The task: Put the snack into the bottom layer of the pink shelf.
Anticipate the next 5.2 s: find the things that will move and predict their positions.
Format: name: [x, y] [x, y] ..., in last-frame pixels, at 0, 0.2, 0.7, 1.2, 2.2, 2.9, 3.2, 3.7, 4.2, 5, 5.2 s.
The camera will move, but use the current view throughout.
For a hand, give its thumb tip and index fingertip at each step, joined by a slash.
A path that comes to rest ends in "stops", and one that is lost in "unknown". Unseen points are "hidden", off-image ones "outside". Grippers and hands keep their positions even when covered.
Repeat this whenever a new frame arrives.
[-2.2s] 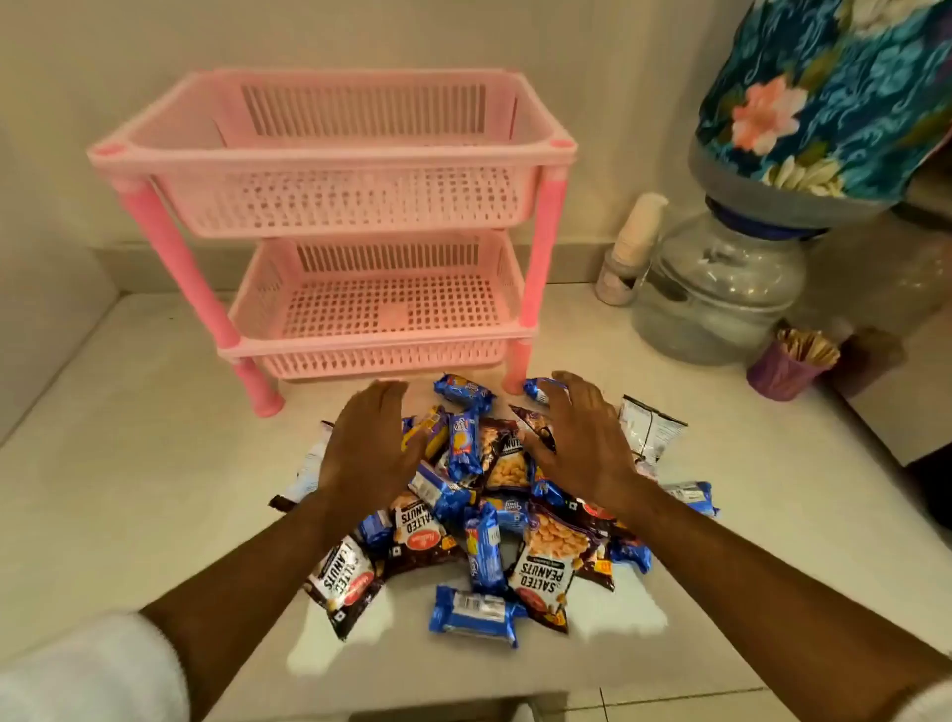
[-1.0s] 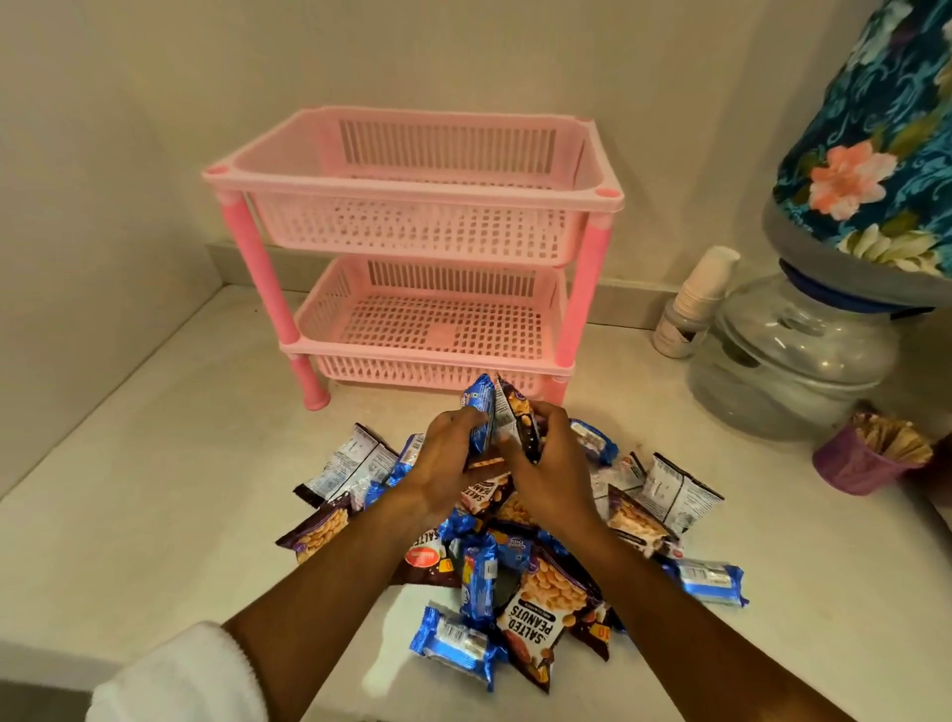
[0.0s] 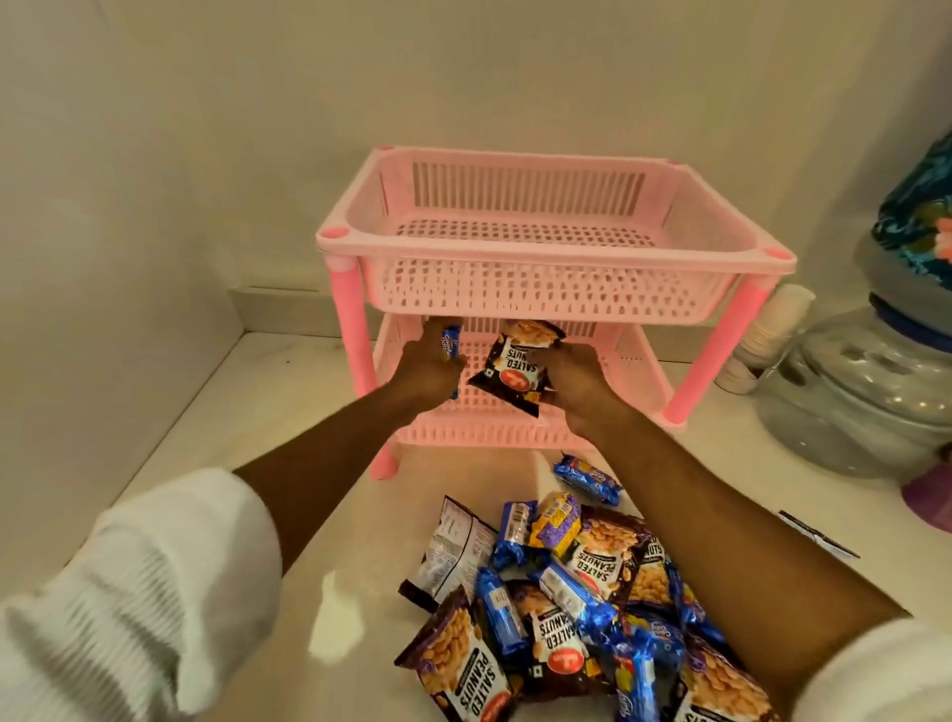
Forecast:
blue biscuit packet: [451, 351] [444, 349] [424, 411] [420, 404] [413, 390] stops
salted peanuts packet: [515, 366] [501, 368] [468, 397] [462, 399] [436, 382] stops
yellow and purple snack packet: [555, 523] [555, 523] [555, 523] [555, 523] [555, 523] [568, 509] [570, 504] [551, 477] [512, 377] [510, 397] [506, 397]
salted peanuts packet: [650, 573] [650, 573] [650, 573] [650, 573] [650, 573] [652, 577] [665, 545] [680, 477] [594, 384] [545, 390] [545, 391]
left hand: [459, 352]/[452, 317] [448, 357]/[439, 321] [427, 388]/[421, 375] [417, 395]/[420, 379] [565, 512]/[545, 522] [577, 522]/[548, 513] [577, 502]/[563, 505] [552, 465]/[561, 479] [521, 371]/[513, 346] [517, 396]/[496, 379] [499, 396]/[496, 370]
right hand: [526, 361]/[525, 352] [504, 363]/[511, 360] [473, 403]/[490, 397] [462, 407]/[496, 379] [668, 507]/[676, 487] [636, 543]/[647, 539] [651, 538]/[662, 521] [679, 461]/[676, 444] [599, 358]/[590, 369] [542, 382]/[566, 358] [546, 409]/[536, 376]

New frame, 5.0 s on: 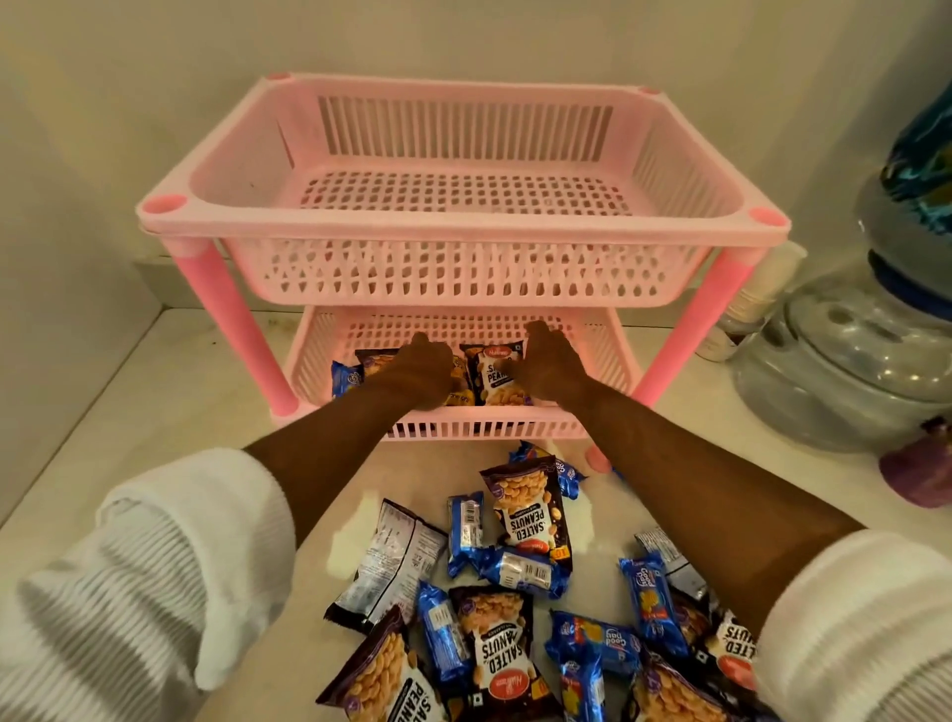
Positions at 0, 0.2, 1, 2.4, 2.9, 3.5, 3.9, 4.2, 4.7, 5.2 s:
blue biscuit packet: [466, 531] [466, 531] [466, 531] [465, 496] [500, 461] [453, 329] [470, 332] [484, 335] [505, 324] [537, 317]
salted peanuts packet: [527, 509] [527, 509] [527, 509] [545, 507] [575, 451] [562, 364] [542, 374] [537, 378] [550, 387] [550, 387]
left hand: [465, 382]/[443, 361] [445, 382]/[442, 351] [445, 386]/[448, 349] [486, 521]/[459, 488] [513, 440]/[505, 431] [464, 307]/[455, 288] [480, 314]/[456, 315] [498, 321]/[475, 319] [499, 328]/[482, 316] [445, 369]/[441, 357]
right hand: [495, 364]/[524, 333] [499, 395]/[488, 357] [501, 397]/[506, 358] [554, 511]/[561, 506] [600, 437]/[612, 412] [569, 371]/[583, 337] [568, 381]/[553, 355] [550, 367]/[553, 361] [499, 345]/[519, 326] [521, 322]/[552, 300]

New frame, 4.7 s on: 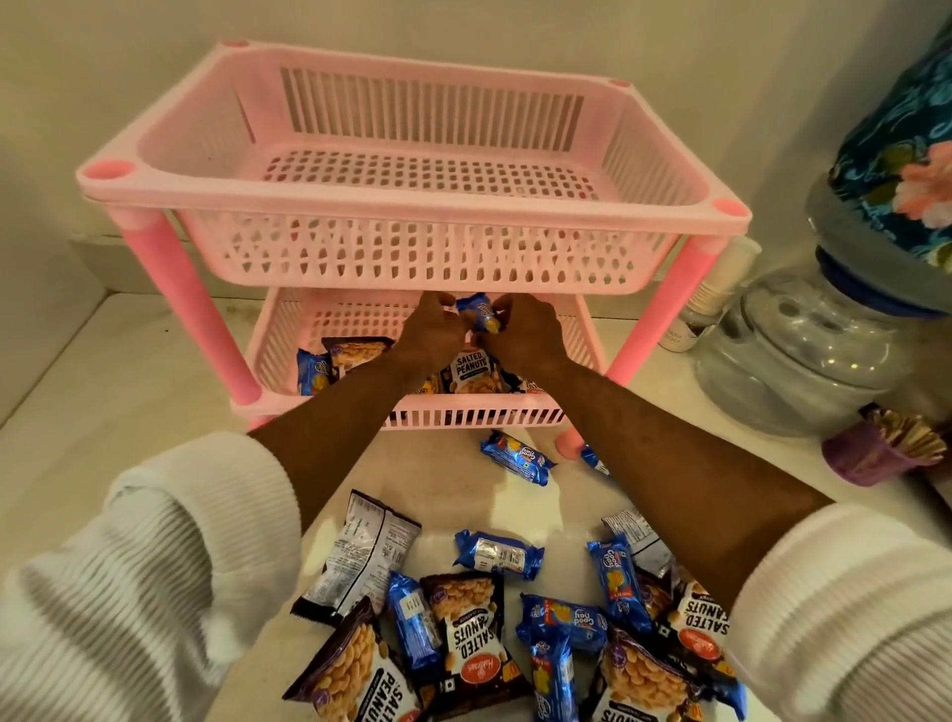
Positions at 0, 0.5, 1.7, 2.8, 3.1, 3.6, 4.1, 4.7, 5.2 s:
blue biscuit packet: [478, 313] [509, 307] [520, 311] stops
salted peanuts packet with white back: [359, 558] [359, 558] [359, 558] [411, 463] [442, 379] [436, 340] [433, 318] [431, 307] [435, 307]
blue biscuit packet: [518, 457] [518, 457] [504, 448] [475, 420] [498, 352] [490, 314] [484, 311] [480, 313] [488, 306]
left hand: [472, 316]/[454, 304] [416, 356]/[412, 345] [356, 515]/[328, 489] [429, 441]/[412, 424] [433, 369]/[470, 358] unknown
right hand: [471, 333]/[491, 314] [493, 311]/[523, 289] [512, 486]/[516, 441] [474, 455]/[497, 420] [498, 359]/[521, 344] [480, 313]/[511, 308] [474, 318]/[502, 282] [489, 347]/[482, 322] [478, 350]/[471, 330]

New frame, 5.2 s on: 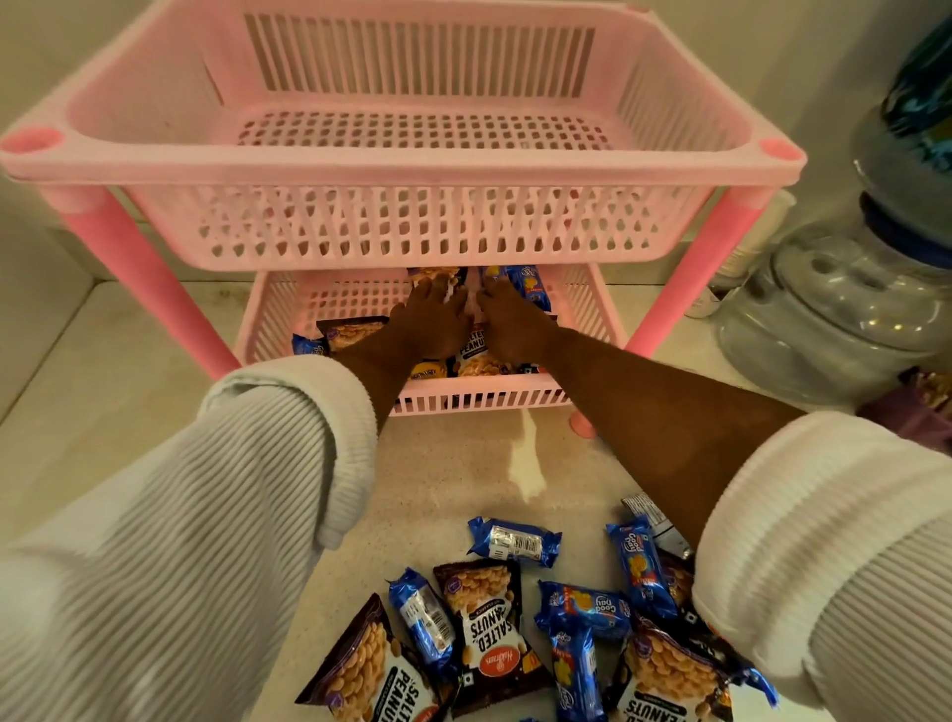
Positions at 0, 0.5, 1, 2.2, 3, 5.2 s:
blue biscuit packet: [515, 542] [515, 542] [515, 542] [527, 529] [558, 527] [383, 292]
salted peanuts packet: [752, 638] [752, 638] [752, 638] [810, 671] [655, 551] [303, 292]
left hand: [470, 313]/[460, 283] [470, 313]/[454, 292] [477, 323]/[463, 311] [523, 558]/[521, 511] [577, 542]/[583, 529] [357, 312]/[354, 286]
right hand: [484, 327]/[475, 306] [483, 323]/[482, 290] [487, 335]/[493, 309] [729, 642]/[705, 535] [631, 478]/[628, 498] [373, 289]/[400, 259]

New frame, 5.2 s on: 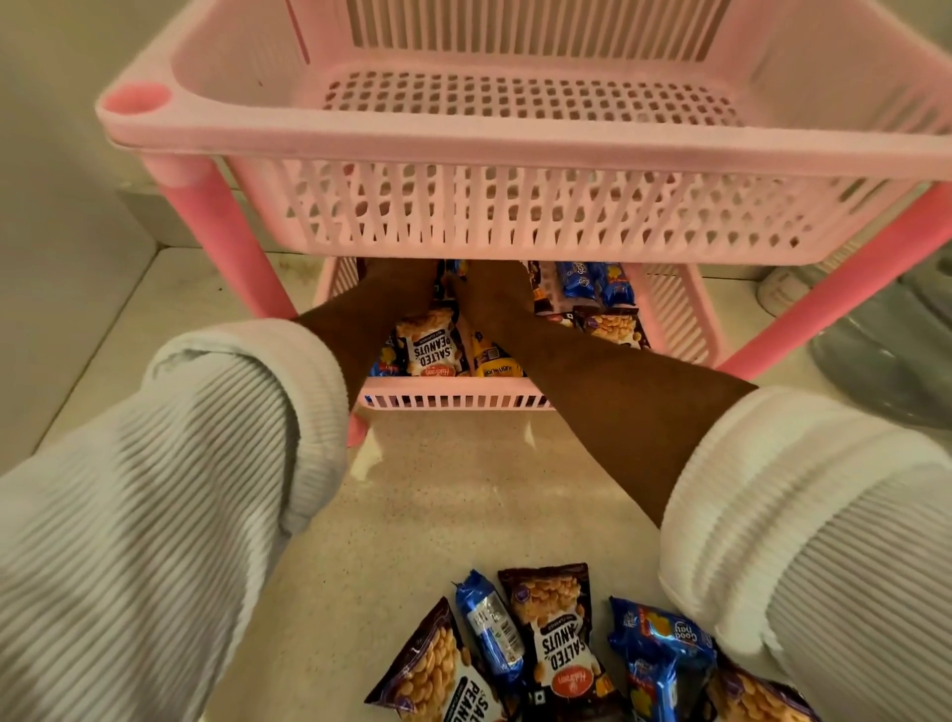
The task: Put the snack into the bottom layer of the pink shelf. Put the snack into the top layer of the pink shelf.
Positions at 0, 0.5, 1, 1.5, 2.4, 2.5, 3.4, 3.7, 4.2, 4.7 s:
salted peanuts packet: [372, 271] [377, 269] [399, 270] stops
salted peanuts packet: [439, 674] [439, 674] [439, 674] [439, 674] [439, 674] [439, 674] [454, 652] [432, 644] [448, 535] [615, 481]
salted peanuts packet: [559, 637] [559, 637] [559, 637] [559, 637] [559, 637] [559, 637] [540, 625] [557, 590] [556, 584] [692, 447]
left hand: [424, 294]/[421, 265] [436, 301]/[424, 256] [437, 318]/[434, 241] [446, 310]/[446, 240] [535, 574]/[531, 519] [526, 593]/[508, 521] [486, 673]/[419, 588] [442, 641]/[405, 587] [378, 536]/[386, 541] [625, 547]/[625, 447]
right hand: [445, 271]/[474, 240] [471, 308]/[455, 283] [445, 320]/[465, 259] [467, 319]/[480, 288] [626, 534]/[618, 513] [611, 584]/[602, 553] [557, 668]/[540, 584] [578, 622]/[561, 552] [564, 618]/[562, 556] [659, 505]/[693, 417]

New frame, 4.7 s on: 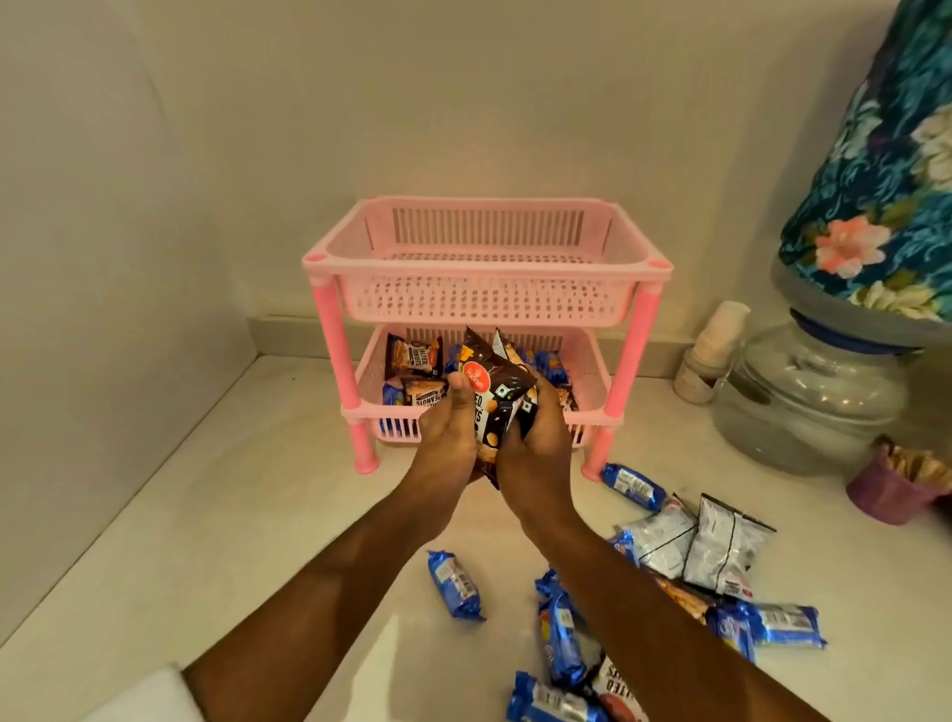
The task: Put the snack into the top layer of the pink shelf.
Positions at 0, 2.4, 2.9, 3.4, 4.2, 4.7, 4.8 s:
salted peanuts packet: [488, 399] hidden [387, 290] stops
salted peanuts packet: [518, 380] hidden [454, 292] stops
blue biscuit packet: [561, 640] [561, 640] [561, 640] [561, 640] [556, 605] [542, 518] [546, 475]
blue biscuit packet: [552, 585] [552, 585] [552, 585] [552, 585] [569, 583] [580, 497] [583, 466]

